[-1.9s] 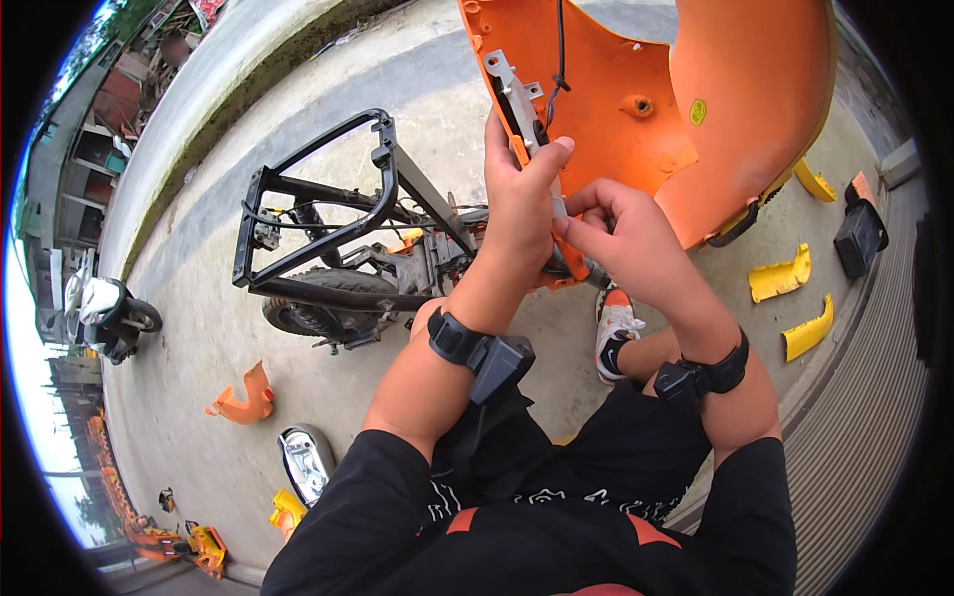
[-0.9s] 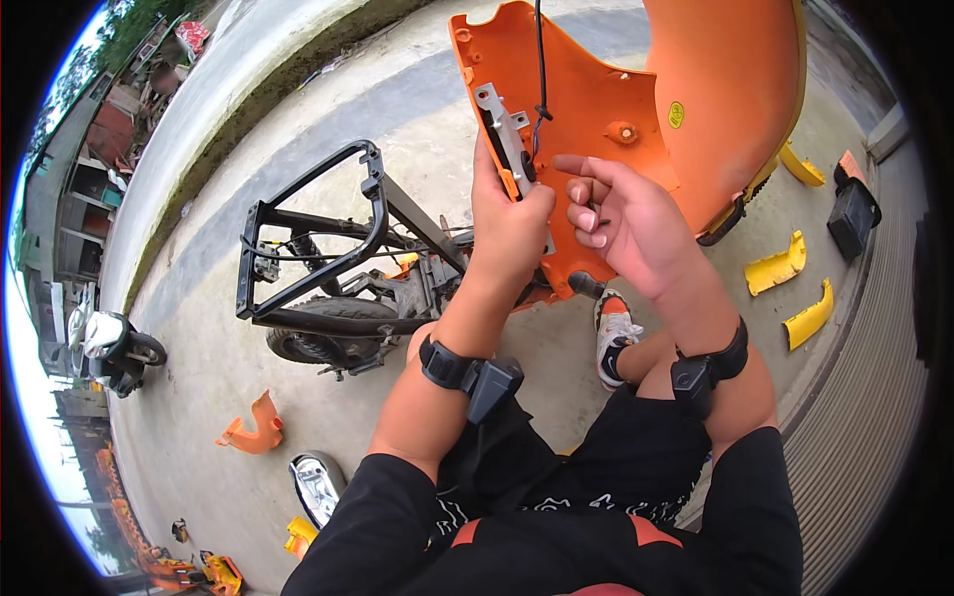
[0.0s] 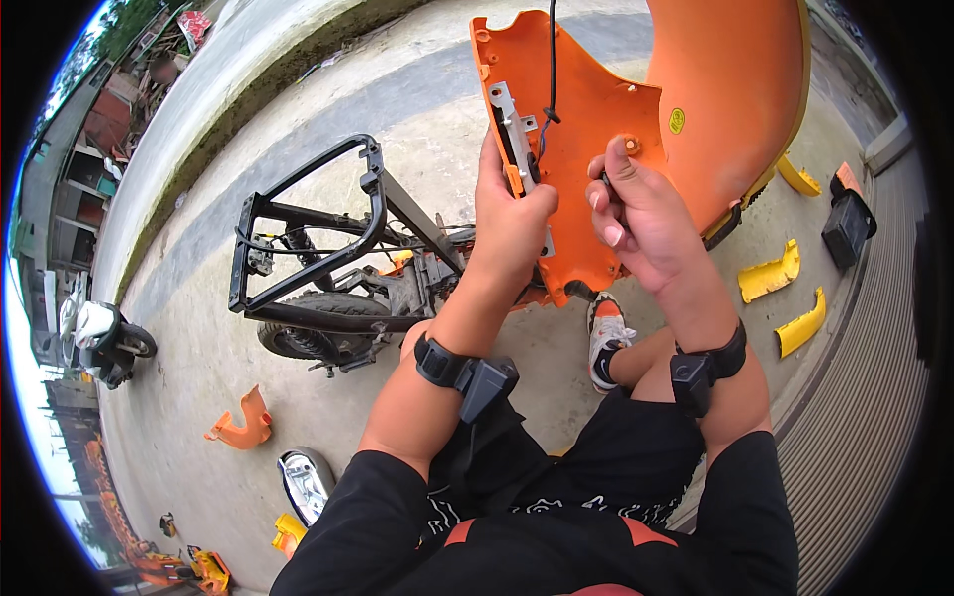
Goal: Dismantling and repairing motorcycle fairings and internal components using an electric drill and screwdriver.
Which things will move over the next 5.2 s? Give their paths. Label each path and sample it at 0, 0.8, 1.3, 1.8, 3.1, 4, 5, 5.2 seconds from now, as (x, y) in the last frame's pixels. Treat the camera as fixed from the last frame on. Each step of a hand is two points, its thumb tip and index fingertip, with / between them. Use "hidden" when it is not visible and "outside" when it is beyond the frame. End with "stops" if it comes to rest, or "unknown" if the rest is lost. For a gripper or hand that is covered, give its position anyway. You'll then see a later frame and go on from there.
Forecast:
orange fairing panel with grey bracket and cable: (574, 152) (588, 160) (596, 162) (595, 166) (571, 176) (581, 180) stops
left hand: (548, 193)/(523, 124) (563, 205)/(528, 118) (571, 208)/(531, 113) (568, 212)/(530, 116) (551, 198)/(536, 130) (561, 199)/(552, 134) (579, 200)/(534, 125) (580, 199)/(542, 125)
right hand: (624, 139)/(590, 174) (586, 122)/(570, 125) (566, 131)/(563, 127) (565, 132)/(569, 136) (608, 149)/(587, 123) (643, 110)/(615, 117) (558, 101)/(559, 86) (555, 102)/(555, 87)

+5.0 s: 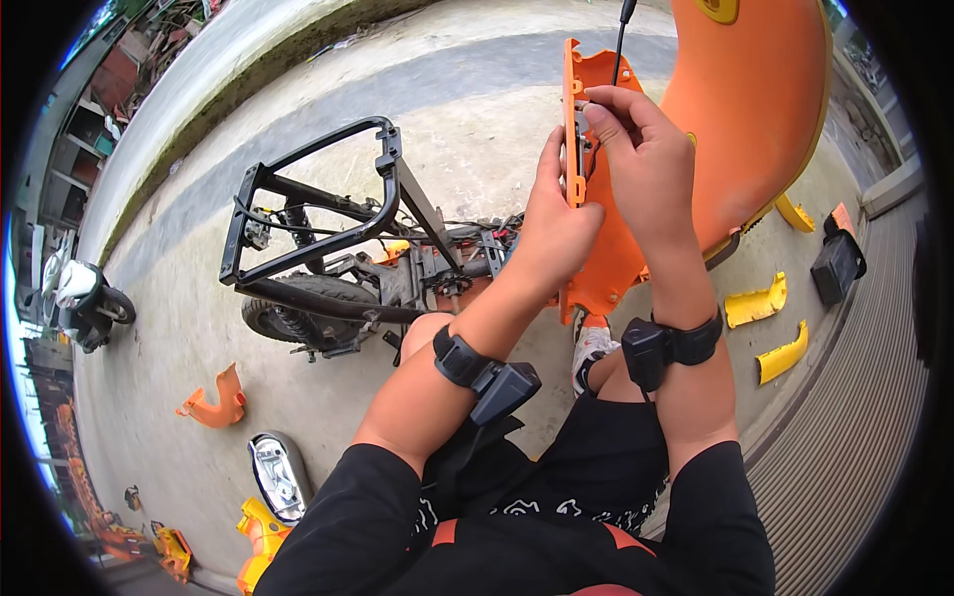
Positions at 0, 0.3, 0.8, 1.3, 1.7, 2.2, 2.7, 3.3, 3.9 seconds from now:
left hand: (595, 209)/(557, 130) (595, 208)/(565, 131) (612, 190)/(568, 127) (592, 203)/(561, 126) (589, 204)/(563, 126) (596, 212)/(573, 137) (586, 203)/(560, 122) (586, 204)/(559, 124) (587, 215)/(564, 135)
right hand: (591, 111)/(592, 97) (587, 111)/(589, 96) (585, 113)/(590, 105) (592, 113)/(594, 103) (603, 104)/(624, 121) (595, 97)/(617, 129) (593, 107)/(610, 113) (595, 96)/(615, 109) (592, 111)/(603, 109)

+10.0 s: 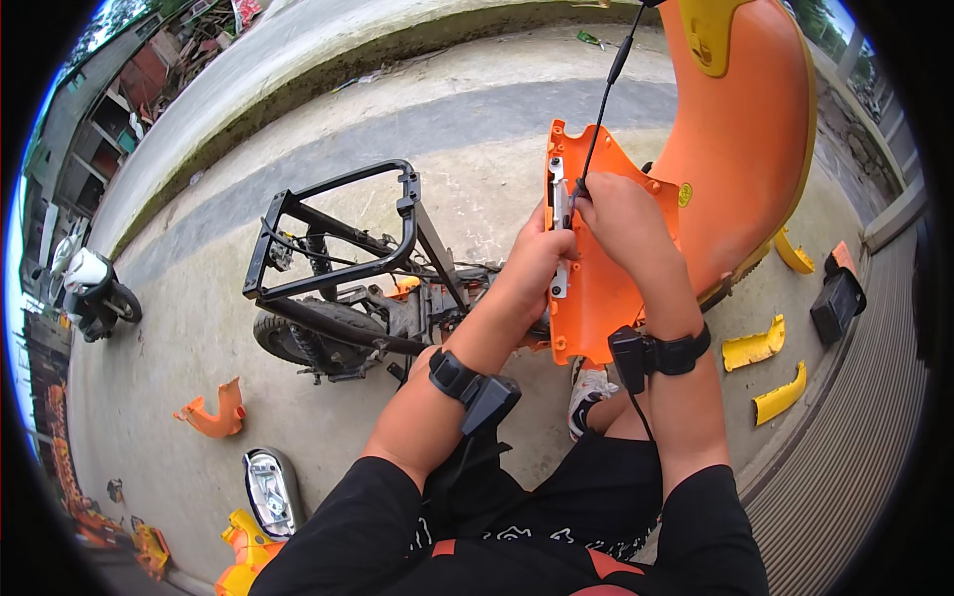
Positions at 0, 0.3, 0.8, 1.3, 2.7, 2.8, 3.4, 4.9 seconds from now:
left hand: (575, 245)/(580, 202) (575, 246)/(579, 200) (572, 245)/(577, 202) (573, 245)/(579, 201) (576, 247)/(576, 189) (577, 247)/(576, 187) (579, 247)/(577, 186) (567, 240)/(550, 175)

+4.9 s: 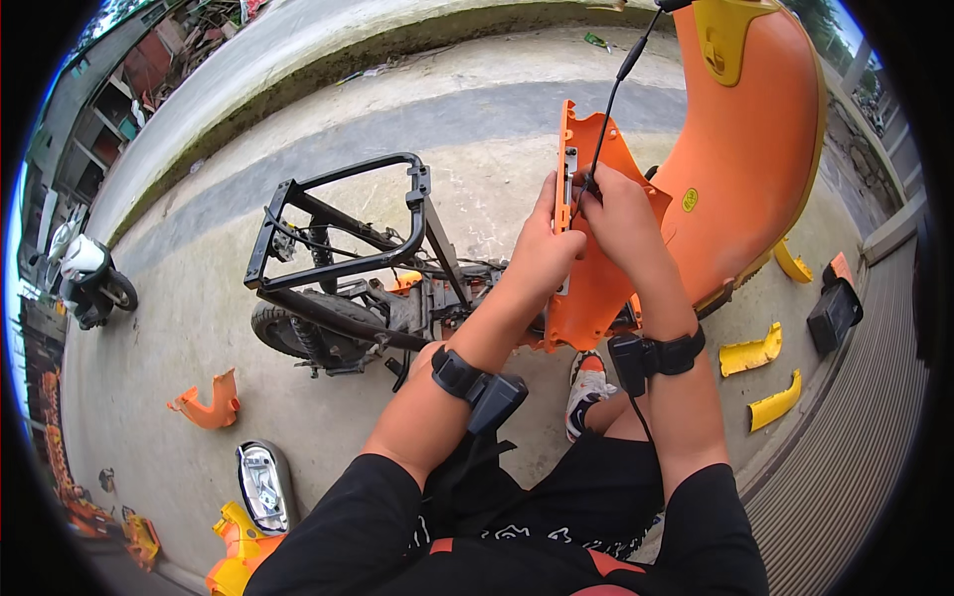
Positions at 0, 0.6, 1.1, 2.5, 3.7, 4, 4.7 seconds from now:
left hand: (577, 240)/(562, 174) (581, 239)/(567, 177) (583, 242)/(573, 182) (582, 240)/(585, 186) (582, 237)/(582, 180) (582, 237)/(586, 188) (578, 238)/(583, 191)

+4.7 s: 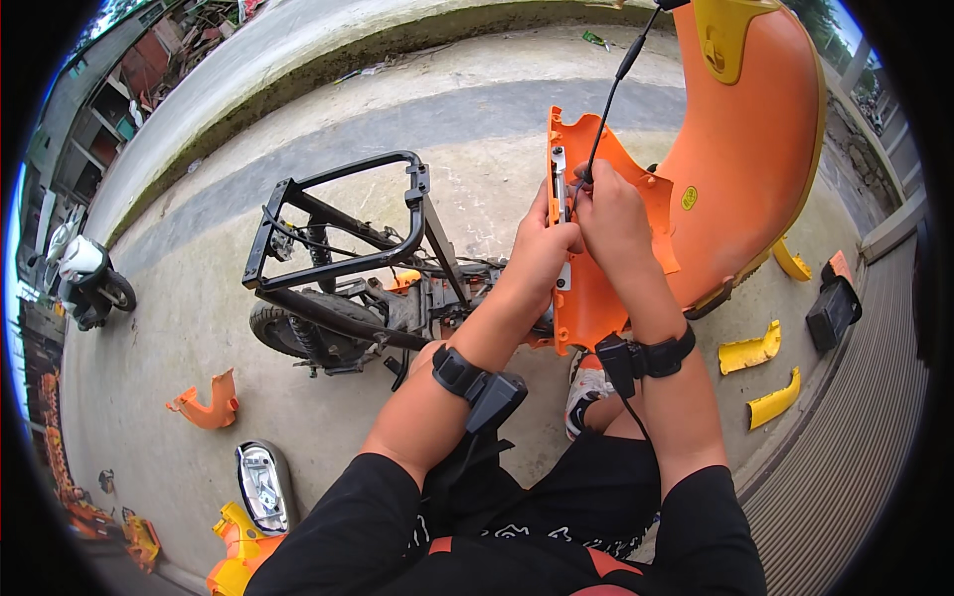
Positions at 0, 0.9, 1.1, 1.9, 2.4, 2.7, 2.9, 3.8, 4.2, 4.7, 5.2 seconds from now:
left hand: (577, 236)/(581, 190) (576, 234)/(580, 192) (573, 237)/(574, 182) (578, 237)/(574, 177) (578, 237)/(561, 168) (574, 236)/(573, 181) (575, 236)/(574, 179) (578, 238)/(556, 167) (574, 239)/(566, 176) (575, 236)/(568, 178) (580, 239)/(554, 166)

